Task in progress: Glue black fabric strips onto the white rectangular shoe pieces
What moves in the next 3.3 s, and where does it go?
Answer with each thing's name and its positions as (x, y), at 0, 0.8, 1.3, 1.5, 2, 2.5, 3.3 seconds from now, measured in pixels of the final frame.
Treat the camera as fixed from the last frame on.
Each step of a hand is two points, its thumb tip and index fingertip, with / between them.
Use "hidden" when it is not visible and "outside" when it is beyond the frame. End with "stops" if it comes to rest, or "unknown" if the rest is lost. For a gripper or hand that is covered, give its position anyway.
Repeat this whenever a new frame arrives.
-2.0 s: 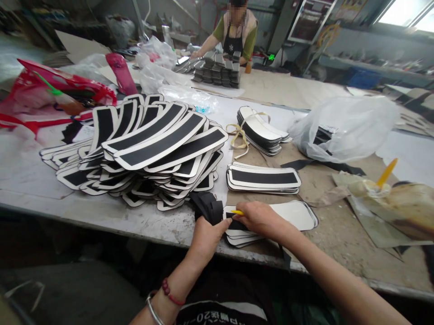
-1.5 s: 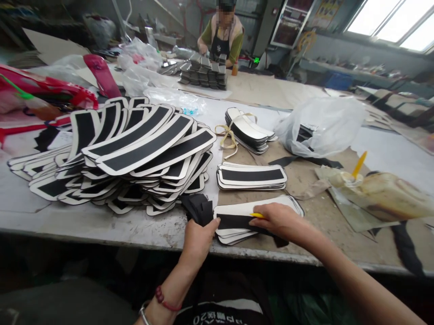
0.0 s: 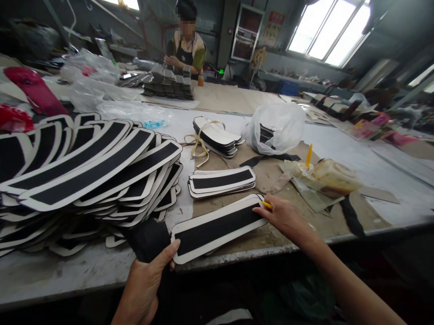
yellow-handled glue brush: (269, 206) (296, 238) (284, 232) (282, 232) (283, 232) (285, 227) (279, 236)
bunch of black fabric strips: (149, 240) (148, 241) (149, 235) (153, 228) (149, 234) (147, 234) (144, 233)
white rectangular shoe piece: (219, 228) (233, 231) (230, 223) (228, 223) (226, 228) (225, 228) (223, 228)
black fabric strip: (219, 228) (232, 232) (229, 224) (227, 224) (226, 229) (224, 228) (222, 228)
left hand: (181, 240)/(169, 248) (177, 245)/(172, 249) (175, 232)/(175, 234) (178, 229)/(175, 224) (172, 229)/(169, 219) (170, 228)/(166, 219) (171, 230)/(170, 221)
right hand: (257, 207)/(268, 211) (275, 212)/(281, 221) (266, 208)/(274, 215) (264, 211)/(273, 219) (264, 217)/(274, 229) (264, 218)/(278, 233) (266, 210)/(269, 219)

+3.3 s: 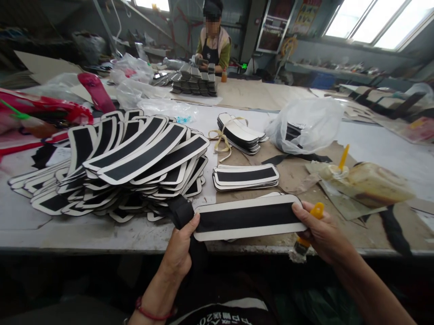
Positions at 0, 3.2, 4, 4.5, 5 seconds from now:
yellow-handled glue brush: (307, 233) (283, 213) (306, 214) (282, 230) (279, 227)
bunch of black fabric strips: (180, 212) (199, 207) (198, 211) (198, 213) (196, 214)
white rectangular shoe piece: (248, 218) (239, 178) stops
black fabric strip: (248, 218) (239, 178) stops
left hand: (201, 212)/(199, 205) (219, 217)/(216, 220) (220, 219)/(216, 224) stops
right hand: (294, 206)/(295, 216) (292, 207)/(284, 208) (304, 212)/(303, 211) (278, 229)/(271, 223) (279, 230)/(276, 224)

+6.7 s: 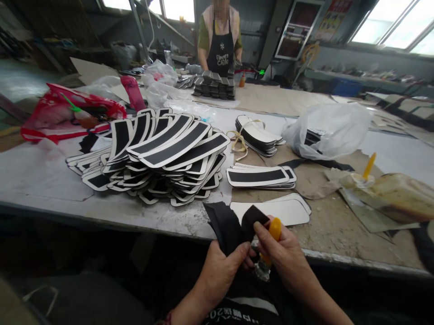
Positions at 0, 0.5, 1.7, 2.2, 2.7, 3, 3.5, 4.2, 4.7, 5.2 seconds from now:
yellow-handled glue brush: (269, 248) (314, 210) (242, 205) (241, 206) (240, 206) (272, 210) (306, 203) (301, 205) (314, 203) (331, 230)
bunch of black fabric strips: (225, 227) (205, 223) (213, 203) (214, 203) (214, 204) (214, 203) (216, 203) (214, 203) stops
black fabric strip: (254, 219) (301, 219) (259, 217) (262, 220) (261, 221) (262, 218) (265, 213) (262, 213) (266, 211) (269, 213)
left hand: (251, 241)/(253, 253) (231, 231)/(228, 232) (236, 210)/(233, 217) (237, 211)/(236, 213) (237, 212)/(235, 214) (235, 211)/(232, 216) (239, 210)/(232, 217) (236, 212)/(230, 217) (237, 211)/(230, 220) (234, 212)/(229, 215)
right hand: (256, 222)/(262, 233) (288, 204)/(297, 217) (237, 206)/(243, 212) (236, 207)/(242, 211) (236, 209)/(241, 211) (267, 215)/(273, 218) (297, 203)/(301, 207) (293, 204)/(299, 207) (305, 200)/(313, 210) (309, 202)/(320, 216)

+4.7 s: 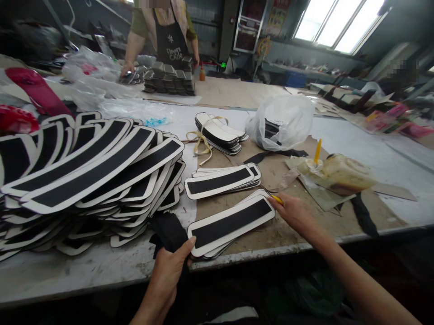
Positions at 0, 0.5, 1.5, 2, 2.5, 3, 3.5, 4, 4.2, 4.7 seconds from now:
yellow-handled glue brush: (278, 200) (293, 233) (286, 239) (282, 240) (276, 211) (269, 187) (267, 184) (271, 177) (272, 165) (313, 195)
bunch of black fabric strips: (168, 232) (161, 237) (153, 241) (156, 237) (159, 218) (160, 201) (161, 199) (164, 200) (161, 213) (178, 231)
white rectangular shoe piece: (231, 225) (232, 227) (234, 227) (229, 225) (224, 205) (218, 189) (217, 188) (222, 174) (227, 174) (227, 178)
black fabric strip: (231, 225) (232, 227) (234, 226) (230, 225) (224, 205) (218, 189) (218, 188) (222, 174) (227, 174) (227, 178)
left hand: (197, 236)/(191, 247) (190, 241)/(187, 243) (178, 240)/(183, 240) (181, 239)/(181, 235) (182, 211)/(180, 210) (183, 194)/(179, 199) (183, 192)/(178, 195) (184, 193)/(181, 201) (188, 213)/(183, 218) (203, 241)/(195, 239)
right hand: (270, 199)/(278, 206) (270, 206)/(283, 217) (266, 214)/(278, 222) (269, 213)/(279, 222) (262, 187)/(271, 198) (252, 170)/(259, 178) (250, 168)/(257, 176) (248, 161)/(258, 167) (257, 157)/(265, 166) (298, 189)/(296, 200)

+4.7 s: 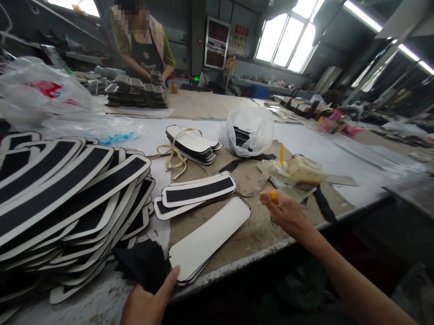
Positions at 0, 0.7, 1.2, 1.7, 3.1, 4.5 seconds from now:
yellow-handled glue brush: (275, 198) (211, 249) (236, 225) (245, 228) (207, 257) (251, 252)
bunch of black fabric strips: (144, 264) (138, 272) (134, 275) (133, 277) (135, 278) (110, 281)
left hand: (175, 268)/(166, 267) (167, 274)/(166, 292) (164, 277)/(161, 302) (165, 279)/(163, 306) (162, 281)/(164, 306) (152, 278)/(151, 296)
right hand: (261, 194)/(263, 204) (214, 239)/(213, 240) (233, 222)/(236, 222) (240, 233)/(235, 229) (205, 252)/(204, 251) (248, 244)/(241, 251)

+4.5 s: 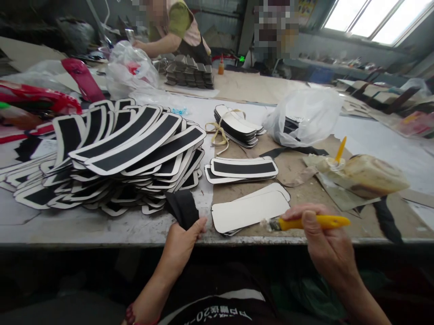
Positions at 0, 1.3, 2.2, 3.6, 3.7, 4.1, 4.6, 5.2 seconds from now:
yellow-handled glue brush: (307, 222) (256, 256) (248, 209) (229, 209) (229, 208) (292, 199) (283, 198) (282, 197)
bunch of black fabric strips: (182, 209) (209, 236) (188, 217) (194, 210) stops
black fabric strip: hidden (232, 223) (243, 223) (243, 220) (243, 221) (250, 212) (248, 212) (246, 212)
left hand: (209, 217)/(206, 229) (237, 249)/(238, 260) (215, 221)/(212, 225) (222, 215)/(218, 217) (221, 215)/(218, 218) (221, 215)/(215, 228) stops
right hand: (306, 214)/(294, 220) (232, 234)/(241, 238) (235, 216)/(249, 221) (226, 213)/(230, 215) (227, 214)/(231, 215) (279, 203)/(284, 209) (276, 201)/(281, 203) (275, 200)/(281, 203)

